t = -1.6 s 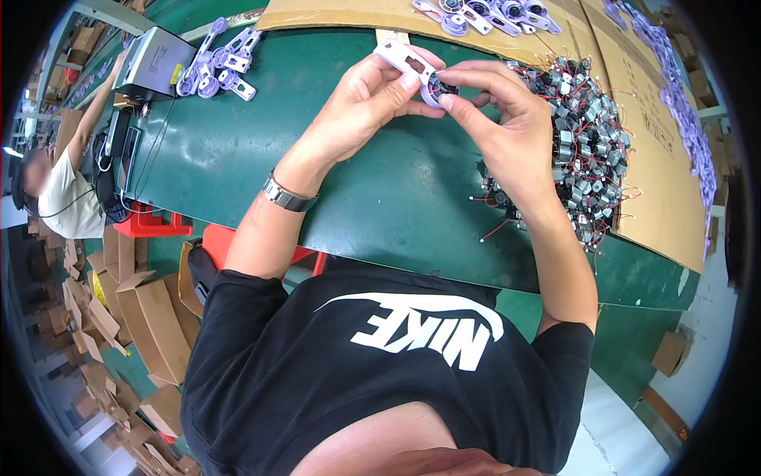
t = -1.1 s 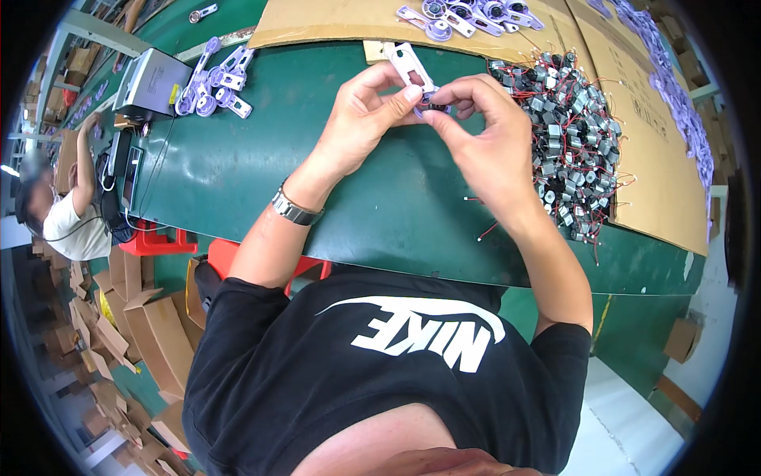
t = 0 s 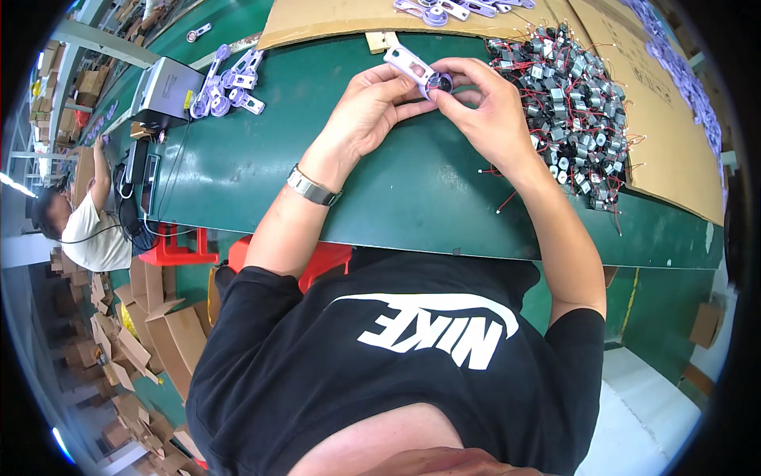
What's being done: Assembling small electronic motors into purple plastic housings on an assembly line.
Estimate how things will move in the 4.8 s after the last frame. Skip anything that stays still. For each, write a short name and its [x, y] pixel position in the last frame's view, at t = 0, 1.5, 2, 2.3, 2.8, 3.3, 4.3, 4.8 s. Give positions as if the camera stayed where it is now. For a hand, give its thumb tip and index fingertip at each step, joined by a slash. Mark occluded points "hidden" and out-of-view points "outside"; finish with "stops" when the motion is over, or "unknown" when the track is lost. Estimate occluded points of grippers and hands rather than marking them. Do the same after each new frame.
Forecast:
purple plastic housing: [417, 70] [423, 70] [429, 73] [425, 71] [436, 77] [434, 75] hidden hidden
small motor with wires: [442, 82] [449, 85] [456, 85] [451, 81] [461, 92] [457, 85] hidden hidden
left hand: [411, 77]/[421, 71] [413, 67]/[420, 67] [424, 72]/[430, 69] [422, 72]/[428, 68] [431, 79]/[438, 73] [423, 77]/[432, 70] [242, 90]/[255, 68] [242, 58]/[235, 58]
right hand: [436, 92]/[434, 67] [441, 94]/[448, 78] [451, 93]/[456, 69] [450, 85]/[455, 69] [461, 94]/[449, 75] [454, 90]/[453, 69] outside [513, 66]/[502, 62]

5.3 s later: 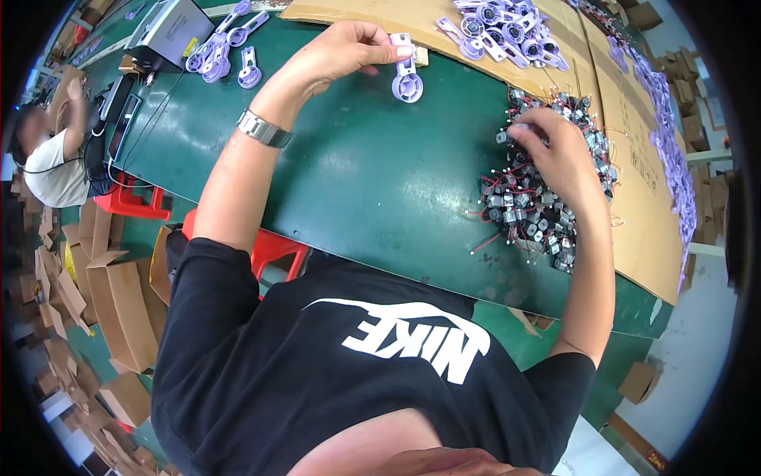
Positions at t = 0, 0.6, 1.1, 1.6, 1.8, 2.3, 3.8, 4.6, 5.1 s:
purple plastic housing: [405, 71] [399, 90] [442, 72] [488, 47] [499, 49] [507, 42] [508, 57] [511, 68] [513, 70]
small motor with wires: [520, 129] [516, 95] [537, 98] [549, 86] [557, 89] hidden [556, 119] [534, 116] [522, 114]
left hand: [408, 56]/[392, 59] [406, 65]/[381, 71] [460, 34]/[437, 30] [491, 24]/[490, 18] [505, 46]/[515, 33] [506, 41]/[516, 31] [517, 29]/[499, 61] [527, 54]/[507, 71] [527, 62]/[510, 73]
right hand: [518, 131]/[526, 126] [506, 92]/[494, 82] [512, 87]/[514, 85] [525, 60]/[519, 63] [534, 61]/[527, 64] [542, 69]/[543, 67] [536, 84]/[547, 82] [533, 99]/[536, 95] [530, 93]/[544, 75]

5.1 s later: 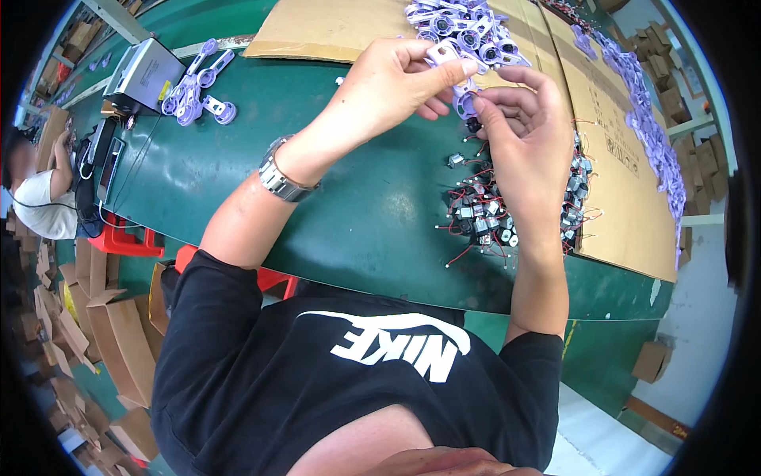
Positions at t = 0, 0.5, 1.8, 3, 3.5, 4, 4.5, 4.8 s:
purple plastic housing: [459, 81] [449, 66] [454, 62] [461, 68] [454, 67] hidden hidden hidden
small motor with wires: [473, 124] [468, 103] [478, 79] [478, 82] [469, 85] hidden hidden hidden
purple plastic housing: [367, 111] [367, 111] [367, 111] [367, 111] [367, 111] [358, 103] [385, 63] [416, 64]
small motor with wires: [455, 159] [455, 159] [455, 159] [455, 159] [455, 159] [453, 160] [484, 102] [492, 100]
left hand: [471, 70]/[459, 84] [456, 57]/[447, 74] [458, 53]/[462, 65] [462, 66]/[467, 71] [444, 44]/[434, 62] [353, 78]/[329, 86] [385, 31]/[382, 49] [410, 27]/[419, 50]
right hand: [479, 101]/[492, 80] [500, 88]/[505, 65] [479, 89]/[485, 71] [469, 88]/[470, 67] [469, 71]/[458, 73] [461, 157]/[464, 143] [474, 106]/[471, 86] [463, 80]/[457, 76]

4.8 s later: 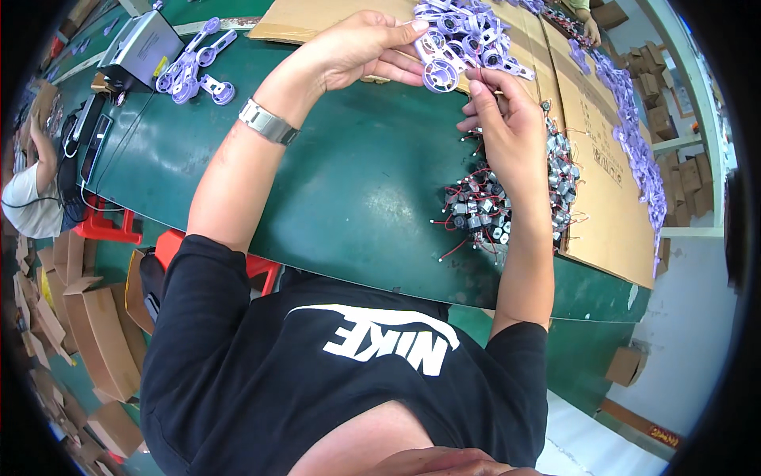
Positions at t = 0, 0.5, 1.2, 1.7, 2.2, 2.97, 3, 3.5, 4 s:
purple plastic housing: [435, 62] [446, 69] [454, 76] [459, 79] [459, 76] [457, 74] [458, 74] [465, 69] [472, 83]
small motor with wires: [501, 104] [500, 119] [499, 129] [495, 122] [493, 98] [475, 89] [475, 89] [476, 90] [478, 105]
left hand: [431, 26]/[432, 49] [438, 31]/[437, 51] [454, 39]/[450, 61] [466, 52]/[459, 68] [460, 43]/[451, 58] [465, 48]/[452, 58] [465, 48]/[453, 58] [463, 51]/[459, 55] [469, 63]/[464, 64]
right hand: [475, 82]/[467, 78] [472, 95]/[474, 90] [476, 107]/[476, 104] [470, 100]/[475, 93] [478, 99]/[488, 80] [471, 97]/[476, 87] [470, 96]/[475, 86] [466, 93]/[475, 75] [470, 108]/[461, 78]

